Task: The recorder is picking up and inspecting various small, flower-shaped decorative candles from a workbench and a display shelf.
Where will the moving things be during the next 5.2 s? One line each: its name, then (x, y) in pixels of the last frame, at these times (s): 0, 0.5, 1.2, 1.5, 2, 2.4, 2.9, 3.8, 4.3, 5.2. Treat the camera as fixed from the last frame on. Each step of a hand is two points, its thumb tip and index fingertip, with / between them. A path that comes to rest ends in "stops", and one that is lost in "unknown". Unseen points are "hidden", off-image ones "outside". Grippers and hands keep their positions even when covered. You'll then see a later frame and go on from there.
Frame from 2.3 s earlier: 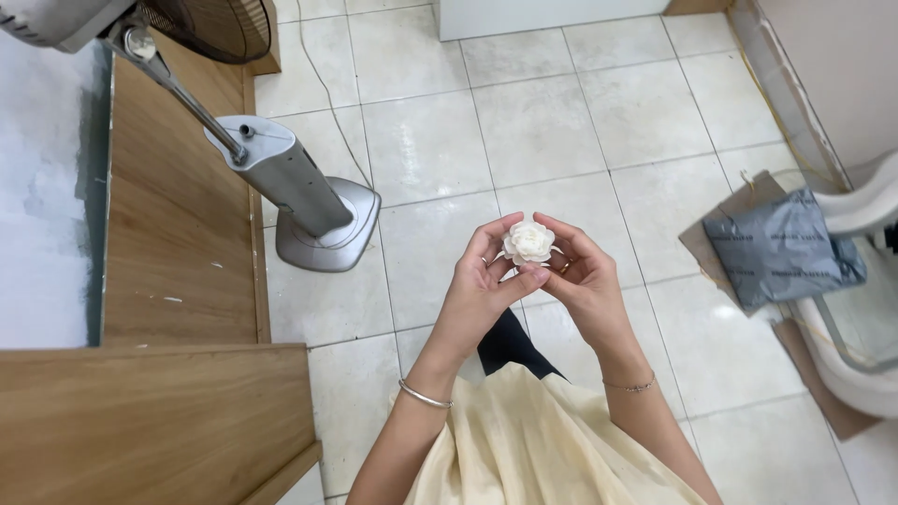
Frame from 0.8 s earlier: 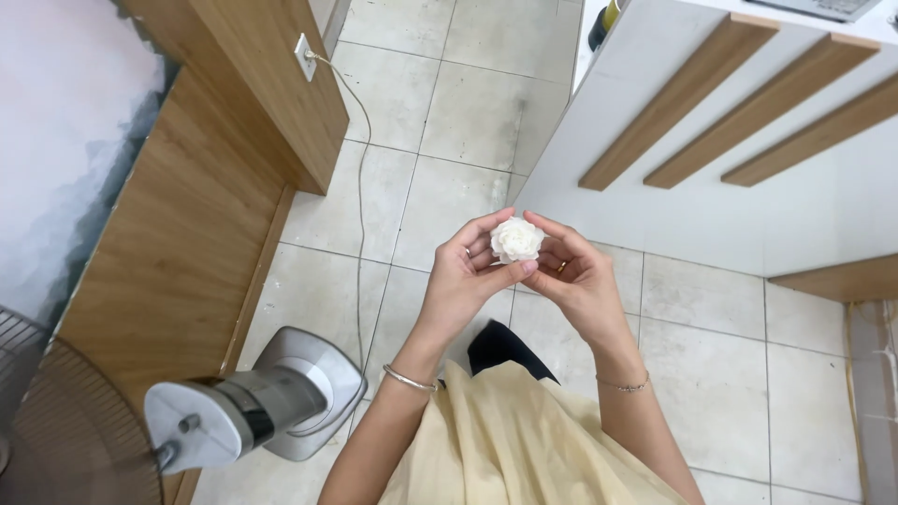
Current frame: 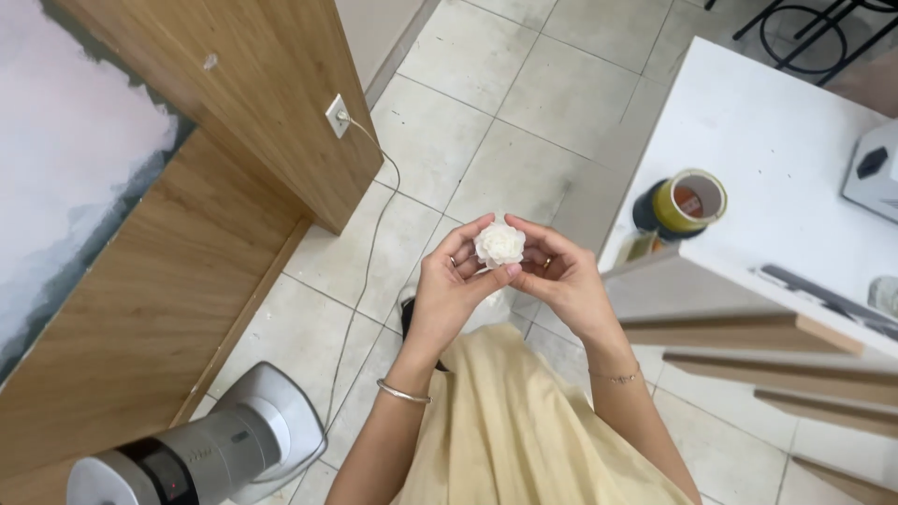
white flower candle: (500, 244) (503, 25) outside outside outside outside outside outside outside outside
left hand: (511, 268)/(494, 217) (506, 36)/(505, 7) outside outside outside outside outside outside outside outside
right hand: (509, 270)/(508, 219) (505, 52)/(514, 16) outside outside outside outside outside outside outside outside

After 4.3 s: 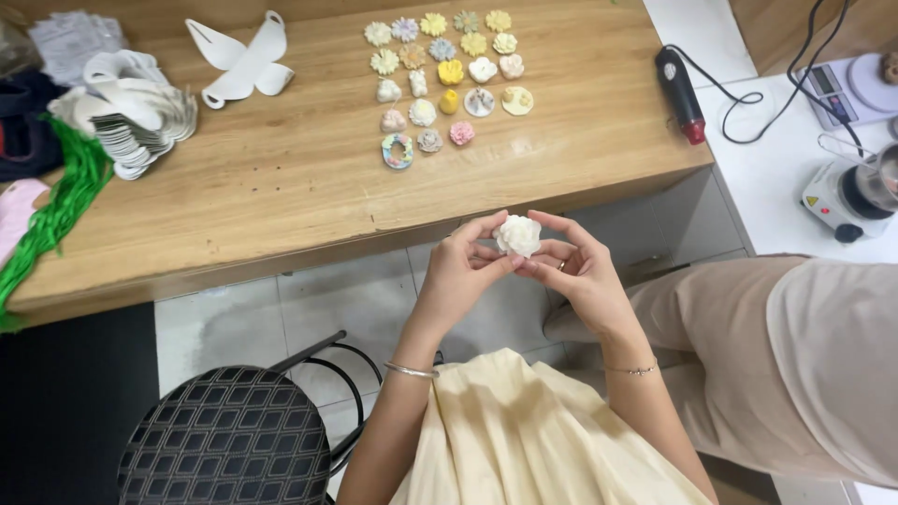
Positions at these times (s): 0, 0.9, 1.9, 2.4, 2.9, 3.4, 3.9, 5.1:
white flower candle: (518, 234) (522, 126) (493, 133) (495, 126) (495, 126) (495, 126) hidden hidden
left hand: (517, 259)/(507, 213) (479, 158)/(463, 129) (473, 153)/(457, 144) (472, 148)/(458, 142) (447, 162)/(432, 158) (426, 437)/(396, 428) outside outside
right hand: (530, 265)/(530, 216) (515, 135)/(523, 119) (489, 142)/(496, 126) (505, 125)/(510, 101) (451, 76)/(442, 56) (387, 336)/(362, 339) outside outside

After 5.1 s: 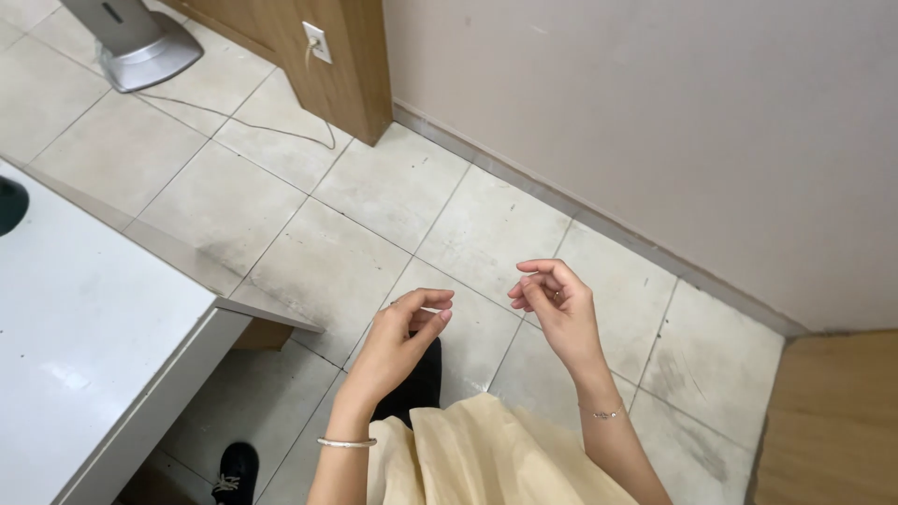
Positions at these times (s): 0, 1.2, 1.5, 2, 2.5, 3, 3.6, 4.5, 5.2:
left hand: (448, 314)/(449, 298) outside outside outside outside outside outside outside outside
right hand: (526, 278)/(520, 268) outside outside outside outside outside outside outside outside

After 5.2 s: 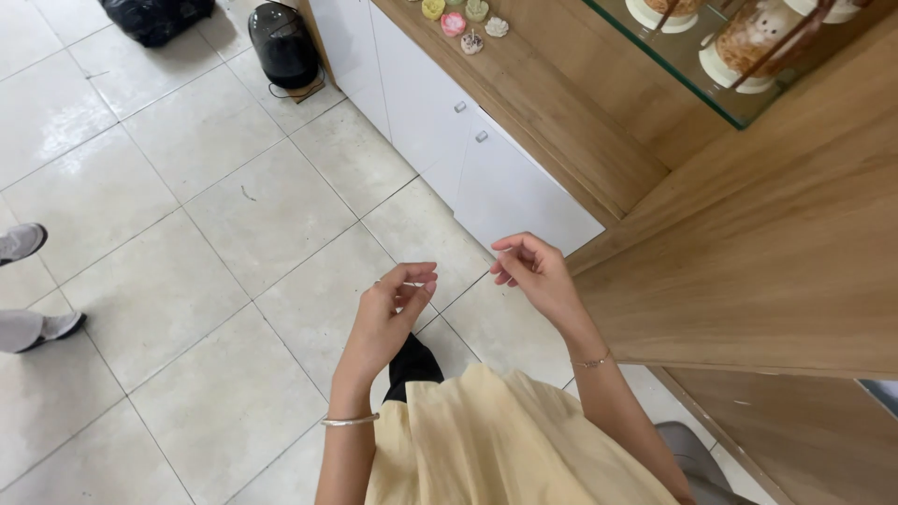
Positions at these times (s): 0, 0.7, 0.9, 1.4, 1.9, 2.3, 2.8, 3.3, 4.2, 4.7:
purple and white flower candle: (471, 43) (471, 43) (471, 43) (471, 43) (469, 46) outside outside outside outside outside
left hand: (428, 286)/(431, 269) (363, 73)/(373, 70) (368, 16)/(377, 14) outside outside outside outside outside outside outside
right hand: (504, 254)/(495, 251) (443, 100)/(453, 90) (457, 68)/(481, 59) (454, 67)/(490, 55) (459, 57)/(484, 49) outside outside outside outside outside

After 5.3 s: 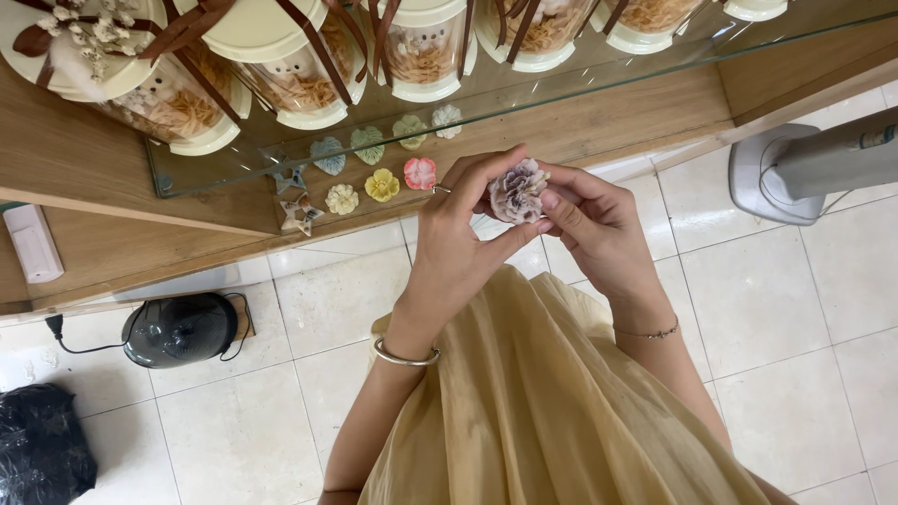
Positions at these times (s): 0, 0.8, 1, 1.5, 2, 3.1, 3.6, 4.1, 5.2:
purple and white flower candle: (518, 192) (526, 188) (525, 182) (511, 171) (540, 166) (572, 162) (546, 183) (524, 177) (554, 188)
left hand: (547, 226)/(522, 147) (547, 223)/(514, 142) (532, 214)/(516, 153) (533, 200)/(495, 141) (553, 196)/(511, 125) (566, 210)/(537, 177) (564, 224)/(530, 137) (550, 208)/(501, 151) (531, 194)/(549, 184)
right hand: (550, 197)/(535, 168) (567, 191)/(547, 171) (561, 192)/(542, 154) (554, 190)/(534, 155) (565, 190)/(537, 158) (612, 159)/(576, 139) (589, 164)/(535, 160) (571, 182)/(536, 137) (558, 204)/(554, 154)

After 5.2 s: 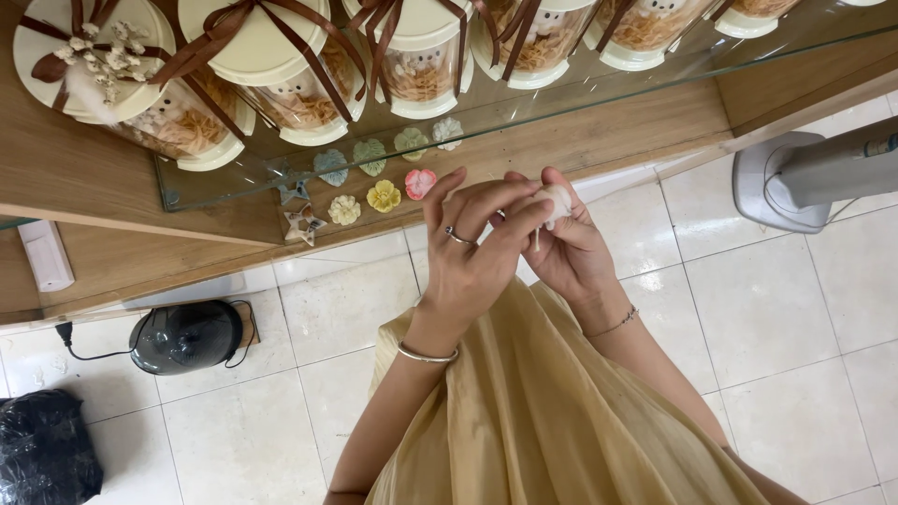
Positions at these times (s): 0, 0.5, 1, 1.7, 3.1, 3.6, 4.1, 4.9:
purple and white flower candle: (550, 205) (527, 194) (516, 191) (504, 204) (464, 239) (445, 263) (480, 281) (836, 388)
left hand: (527, 212)/(544, 203) (548, 221)/(505, 170) (546, 222)/(488, 175) (482, 187)/(484, 220) (496, 273)/(448, 213) (475, 294)/(414, 241) (509, 316)/(455, 260) (867, 423)/outside
right hand: (555, 219)/(551, 171) (565, 196)/(537, 171) (557, 196)/(530, 183) (513, 218)/(512, 179) (505, 248)/(479, 205) (472, 282)/(465, 219) (522, 287)/(495, 239) (840, 402)/(843, 352)

